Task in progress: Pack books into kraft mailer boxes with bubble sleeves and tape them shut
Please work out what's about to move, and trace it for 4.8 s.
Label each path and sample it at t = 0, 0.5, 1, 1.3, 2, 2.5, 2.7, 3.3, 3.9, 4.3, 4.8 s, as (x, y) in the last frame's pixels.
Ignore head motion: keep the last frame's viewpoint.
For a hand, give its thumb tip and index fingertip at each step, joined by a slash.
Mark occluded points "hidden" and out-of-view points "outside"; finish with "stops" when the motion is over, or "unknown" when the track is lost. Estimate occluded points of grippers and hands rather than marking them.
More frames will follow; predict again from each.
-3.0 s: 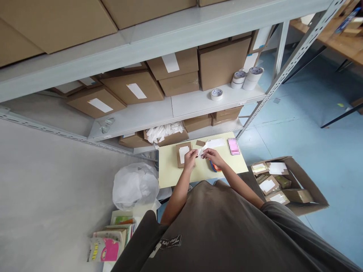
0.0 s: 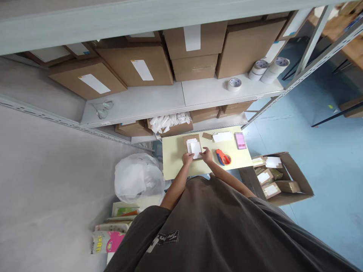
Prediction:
small kraft mailer box: (193, 147) (193, 147) (193, 147) (193, 147) (186, 146) (188, 142) (204, 136) (263, 162) (283, 166) stops
white shipping label: (196, 150) (196, 149) (196, 150) (196, 149) (180, 150) hidden hidden hidden hidden hidden hidden
left hand: (194, 153)/(194, 157) (195, 154)/(195, 157) (194, 153)/(193, 147) (196, 154)/(192, 146) (183, 157)/(178, 151) (186, 155)/(182, 145) (204, 151)/(200, 139) (280, 165)/(280, 159) (295, 144)/(296, 140) (261, 138)/(261, 133) (204, 140)/(204, 132)
right hand: (200, 153)/(202, 148) (201, 153)/(202, 150) (201, 157)/(199, 150) (201, 157)/(200, 152) (189, 155)/(191, 151) (193, 156)/(192, 149) (214, 154)/(216, 146) (283, 176)/(286, 171) (312, 167)/(309, 162) (280, 145)/(279, 139) (227, 143)/(226, 134)

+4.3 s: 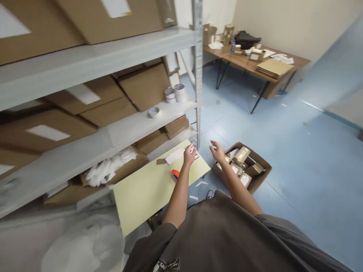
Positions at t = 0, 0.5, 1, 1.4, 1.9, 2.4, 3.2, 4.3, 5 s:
orange and blue tape dispenser: (176, 175) (176, 175) (178, 178) (182, 175) (172, 175) (151, 180) (141, 156) (141, 126) (141, 126)
left hand: (194, 148)/(194, 143) (141, 175)/(139, 167) (159, 185)/(160, 180) (170, 193)/(172, 188) (152, 187)/(154, 182) (127, 183)/(134, 181) (113, 165)/(108, 159) (121, 173)/(118, 166) (114, 243)/(107, 238)
right hand: (210, 147)/(209, 141) (164, 167)/(161, 159) (178, 179)/(179, 179) (181, 181)/(182, 179) (174, 181)/(174, 173) (149, 189)/(154, 181) (142, 161)/(145, 156) (137, 146)/(134, 142) (126, 209)/(122, 208)

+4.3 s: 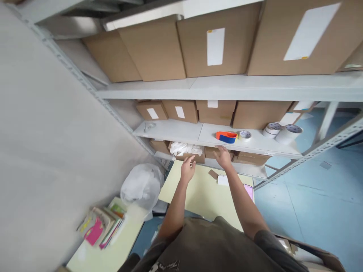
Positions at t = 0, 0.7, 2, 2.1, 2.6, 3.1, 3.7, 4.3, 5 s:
bundle of books with pink and white cover: (91, 227) (91, 227) (94, 231) (100, 228) (92, 243) (74, 245) (139, 194) (193, 183) (179, 166)
left hand: (194, 162)/(195, 156) (159, 199)/(159, 192) (101, 239)/(97, 237) (103, 238)/(101, 237) (95, 254)/(95, 253) (72, 265)/(80, 255) (131, 216)/(136, 196) (181, 193)/(186, 176) (183, 177)/(187, 166)
right hand: (214, 152)/(214, 147) (177, 186)/(176, 182) (110, 229)/(111, 221) (114, 226)/(116, 216) (107, 242)/(111, 228) (91, 243)/(97, 230) (151, 203)/(154, 190) (202, 200)/(205, 185) (184, 183)/(191, 172)

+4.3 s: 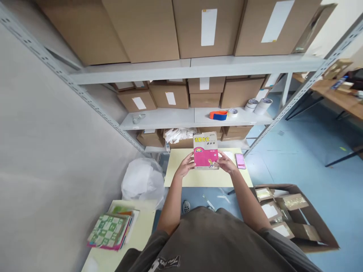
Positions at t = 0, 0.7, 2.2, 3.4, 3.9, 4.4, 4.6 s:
bundle of books with pink and white cover: (206, 150) (189, 141) (194, 139) (193, 158) (176, 156) stops
left hand: (195, 163)/(194, 151) (193, 150)/(193, 143) (191, 152)/(189, 141) (191, 168)/(189, 164) (177, 165)/(174, 162) (175, 155)/(173, 151) (183, 148)/(181, 142)
right hand: (216, 162)/(214, 152) (196, 155)/(198, 146) (204, 150)/(207, 138) (198, 164)/(200, 160) (179, 162)/(180, 159) (191, 156)/(193, 151) (204, 151)/(205, 146)

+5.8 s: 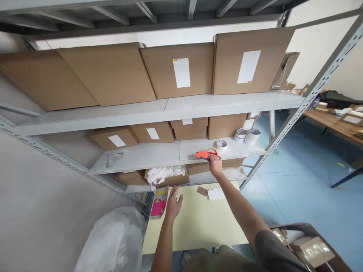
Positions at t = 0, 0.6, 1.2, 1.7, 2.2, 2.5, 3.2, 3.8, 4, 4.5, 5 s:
orange and blue tape dispenser: (207, 155) (223, 212) (234, 218) (234, 223) stops
white bubble sleeve: hidden hidden hidden hidden outside outside outside (114, 265) (143, 252) (140, 247) (145, 241)
left hand: (181, 194)/(181, 185) (175, 216)/(177, 208) (183, 237)/(183, 225) outside outside outside outside/(84, 270) (147, 236)/(151, 229) (154, 229)/(157, 228) (149, 230)/(150, 226) (147, 230)/(147, 222)
right hand: (210, 161)/(207, 157) (224, 221)/(224, 215) (224, 215)/(224, 210) (170, 230)/(165, 218) (128, 256)/(130, 241) (113, 251)/(117, 245) outside/(90, 259) (156, 228)/(158, 220) (177, 223)/(180, 216) (186, 230)/(190, 229) (182, 243)/(186, 248)

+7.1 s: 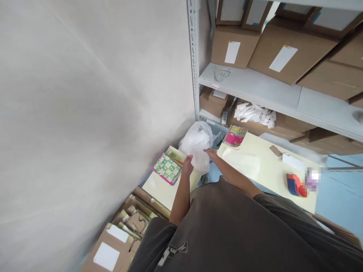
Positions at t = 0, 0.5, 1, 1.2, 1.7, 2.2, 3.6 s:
white bubble sleeve: (200, 156) (219, 149) (238, 153) (246, 160) (257, 168) (253, 165) (245, 163)
left hand: (195, 155)/(197, 154) (228, 163)/(229, 162) (226, 132)/(228, 137) (235, 141)/(232, 143) (241, 158)/(239, 158) (237, 160)/(235, 161) (230, 164)/(230, 153)
right hand: (204, 150)/(206, 151) (225, 149)/(225, 148) (257, 165)/(254, 161) (265, 172)/(261, 166) (283, 173)/(280, 165) (263, 177)/(265, 170) (248, 174)/(250, 165)

